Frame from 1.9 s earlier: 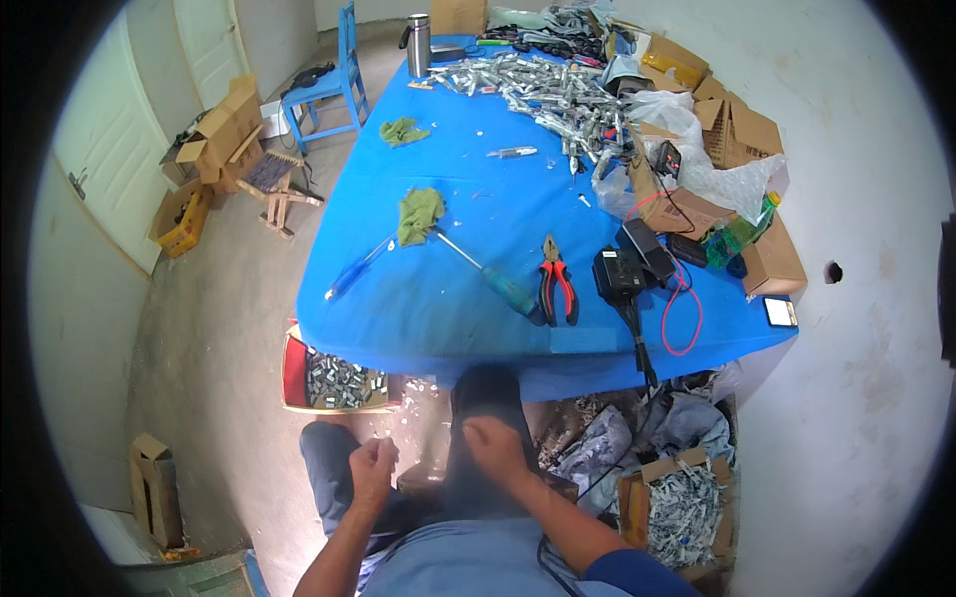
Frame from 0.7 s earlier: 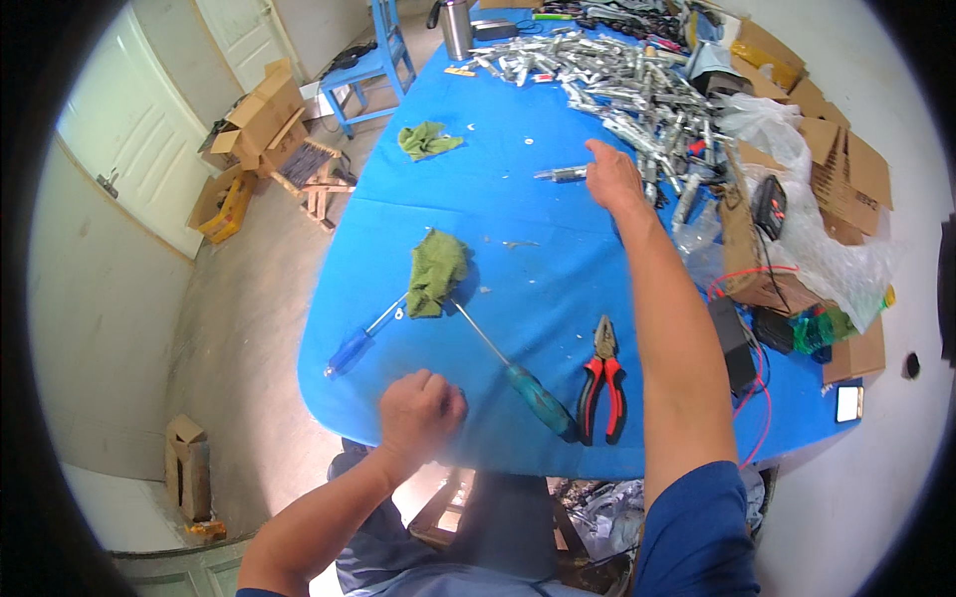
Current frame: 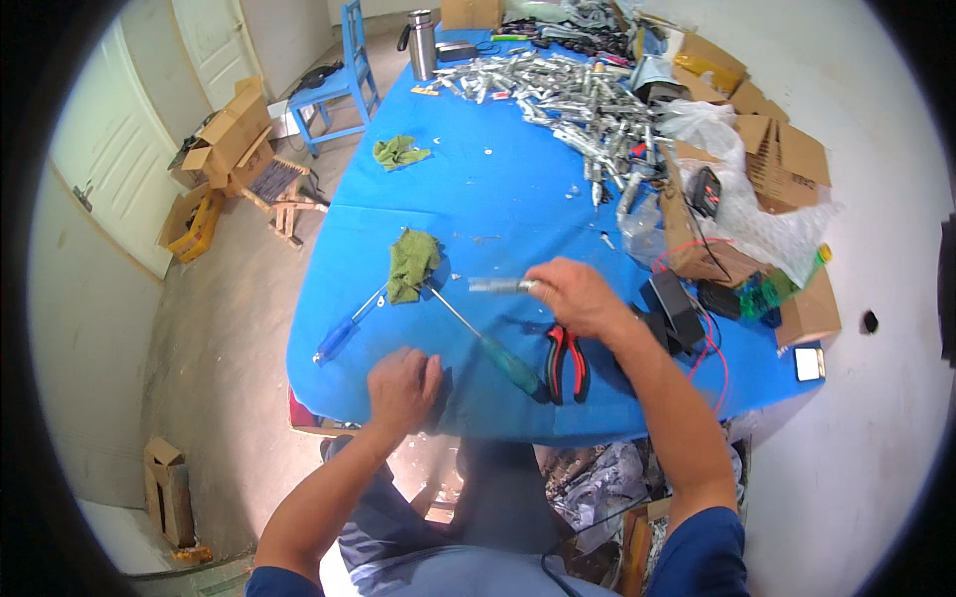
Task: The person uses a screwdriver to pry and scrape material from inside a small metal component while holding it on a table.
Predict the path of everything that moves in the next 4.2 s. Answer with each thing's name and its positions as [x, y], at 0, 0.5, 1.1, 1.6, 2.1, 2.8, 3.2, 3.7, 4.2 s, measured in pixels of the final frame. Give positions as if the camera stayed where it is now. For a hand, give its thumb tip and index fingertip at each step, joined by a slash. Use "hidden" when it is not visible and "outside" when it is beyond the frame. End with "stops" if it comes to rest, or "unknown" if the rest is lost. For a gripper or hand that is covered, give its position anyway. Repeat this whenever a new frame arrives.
small silver metal component: [503, 285] [459, 387] [445, 397] [436, 408] [450, 403] [448, 420] [449, 416] [450, 402] [449, 404]
green-handled screwdriver: [485, 342] [485, 342] [485, 342] [485, 342] [487, 345] [510, 431] [511, 430] [530, 449] [537, 459]
left hand: [436, 361]/[422, 372] [438, 414]/[429, 410] [433, 392]/[421, 395] [441, 408]/[426, 396] [444, 411]/[430, 401] [447, 427]/[433, 414] [447, 424]/[433, 412] [446, 411]/[433, 399] [446, 412]/[433, 402]
right hand: [533, 289]/[529, 282] [496, 366]/[490, 359] [487, 372]/[477, 359] [453, 366]/[449, 345] [508, 376]/[517, 353] [530, 473]/[529, 448] [533, 472]/[524, 453] [546, 493]/[555, 457] [563, 501]/[567, 466]

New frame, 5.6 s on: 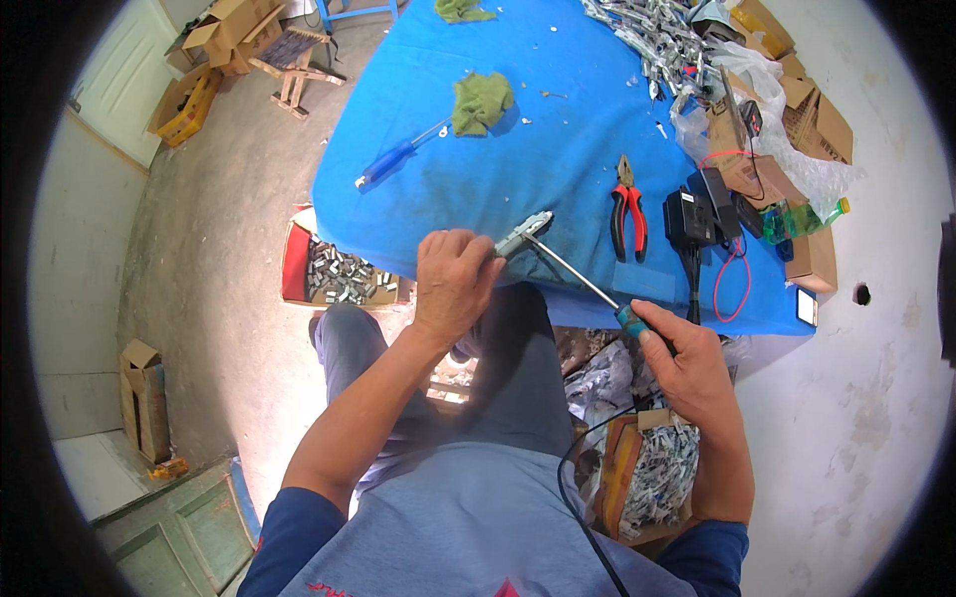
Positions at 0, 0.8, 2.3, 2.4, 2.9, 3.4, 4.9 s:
green-handled screwdriver: [605, 298] [603, 289] [593, 295] [594, 296] [596, 298] [582, 302] [581, 297]
right hand: [645, 336]/[639, 306] [643, 325]/[638, 296] [623, 341]/[621, 305] [623, 341]/[621, 308] [625, 343]/[623, 307] [612, 341]/[606, 313] [614, 335]/[600, 309]

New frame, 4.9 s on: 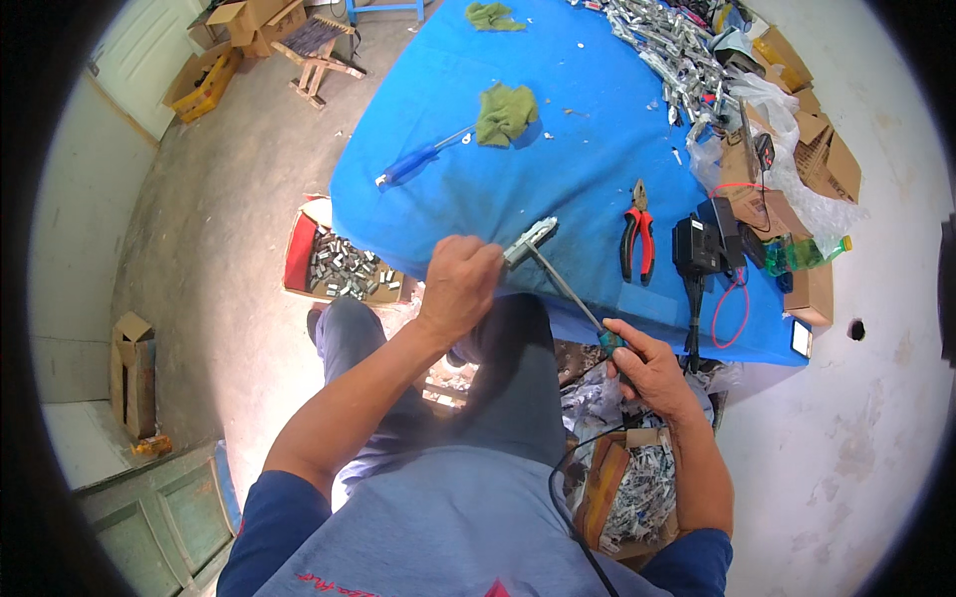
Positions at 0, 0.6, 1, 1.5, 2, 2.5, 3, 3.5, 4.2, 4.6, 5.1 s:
small silver metal component: [527, 242] [518, 231] [524, 239] [523, 240] [523, 239] [524, 244] [525, 244] [521, 244] [537, 270] [533, 303] [524, 345]
green-handled screwdriver: [587, 313] [575, 306] [593, 310] [587, 312] [585, 315] [585, 319] [587, 310] [579, 321] [582, 267] [560, 285] [535, 307]
left hand: [498, 260]/[498, 254] [496, 257]/[494, 260] [497, 261]/[498, 254] [497, 264]/[497, 262] [496, 262]/[498, 257] [497, 265]/[492, 269] [496, 267]/[500, 259] [495, 267]/[498, 260] [513, 293]/[512, 285] [523, 357]/[519, 332] [475, 313]/[487, 322]
right hand: [616, 353]/[605, 327] [597, 353]/[593, 317] [619, 338]/[604, 314] [610, 357]/[604, 318] [602, 359]/[598, 319] [607, 350]/[597, 323] [615, 362]/[610, 320] [598, 357]/[588, 332] [546, 301]/[558, 290] [529, 314]/[530, 300] [542, 350]/[527, 335]

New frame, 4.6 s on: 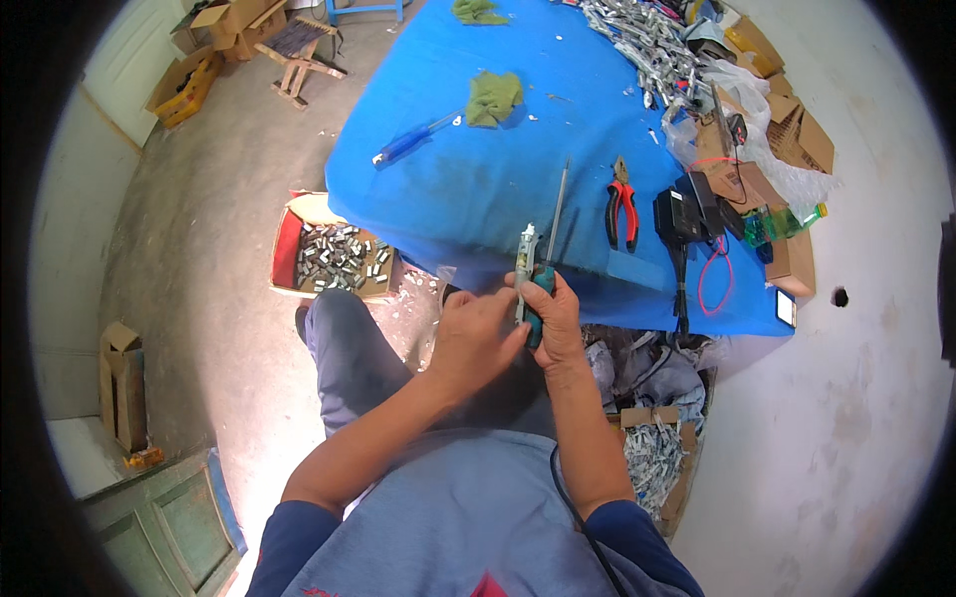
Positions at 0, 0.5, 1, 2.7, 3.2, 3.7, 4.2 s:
small silver metal component: [524, 272] [518, 312] [528, 322] [562, 225] [535, 186] [511, 193] [506, 187]
green-handled screwdriver: [550, 254] [528, 274] [522, 276] [632, 236] [563, 199] [524, 224] [565, 262]
left hand: [519, 324]/[513, 299] [469, 283]/[480, 294] [490, 291]/[484, 320] [529, 184]/[523, 191] [532, 210]/[522, 209] [491, 211]/[480, 206] [495, 215]/[480, 203]
right hand: [522, 283]/[521, 271] [537, 314]/[520, 303] [535, 313]/[520, 308] [578, 244]/[588, 241] [529, 218]/[536, 217] [498, 250]/[495, 228] [576, 302]/[570, 272]

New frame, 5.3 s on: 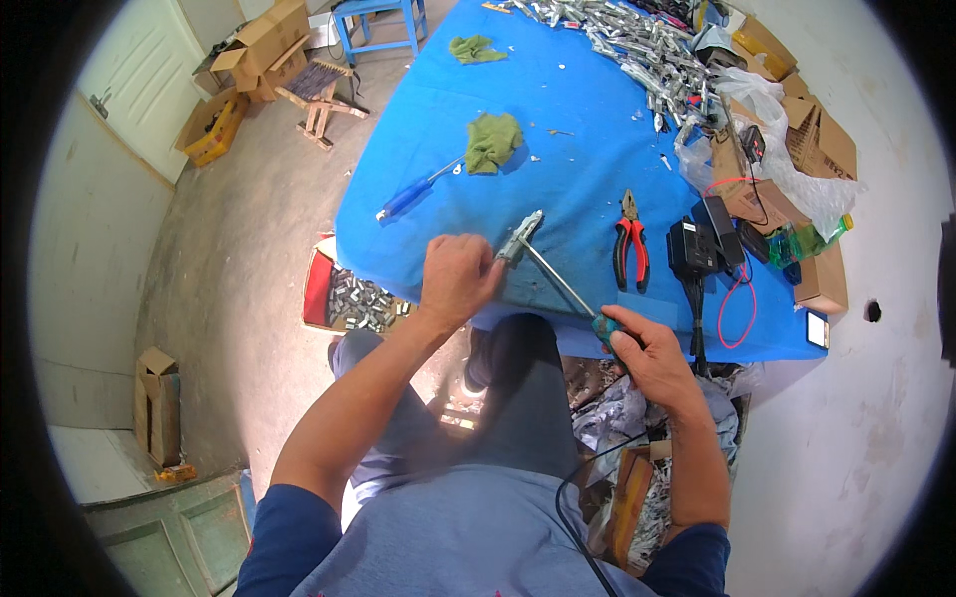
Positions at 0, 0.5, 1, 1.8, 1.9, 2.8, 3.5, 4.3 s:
green-handled screwdriver: [584, 306] [581, 308] [591, 296] [588, 297] [585, 296] [580, 299] [600, 303] [600, 292]
right hand: [613, 338]/[603, 316] [614, 337]/[600, 314] [620, 318]/[611, 296] [612, 338]/[602, 298] [609, 339]/[601, 298] [611, 325]/[597, 314] [633, 333]/[624, 305] [630, 320]/[622, 287]

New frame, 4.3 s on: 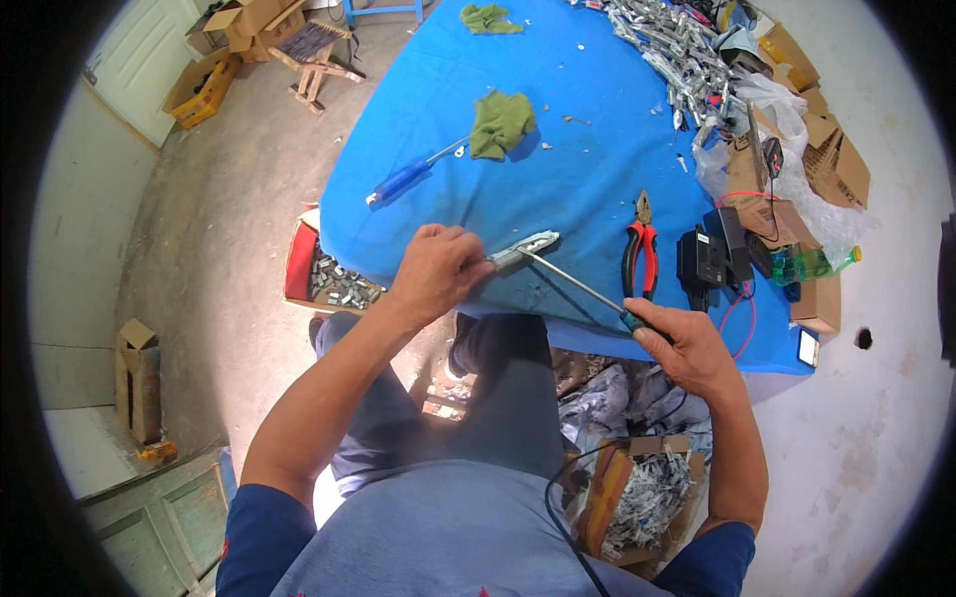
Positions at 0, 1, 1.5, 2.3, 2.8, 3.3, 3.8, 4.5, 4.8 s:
small silver metal component: [521, 249] [515, 237] [515, 232] [515, 241] [510, 234] [508, 233] [513, 234] [505, 230] [505, 229]
green-handled screwdriver: [606, 301] [594, 305] [583, 303] [611, 280] [606, 272] [598, 241] [608, 257] [592, 261] [600, 254]
right hand: [636, 335]/[631, 299] [620, 326]/[602, 314] [605, 336]/[599, 307] [640, 310]/[629, 281] [633, 292]/[618, 273] [625, 254]/[619, 243] [627, 266]/[616, 270] [616, 286]/[617, 265] [627, 271]/[617, 263]

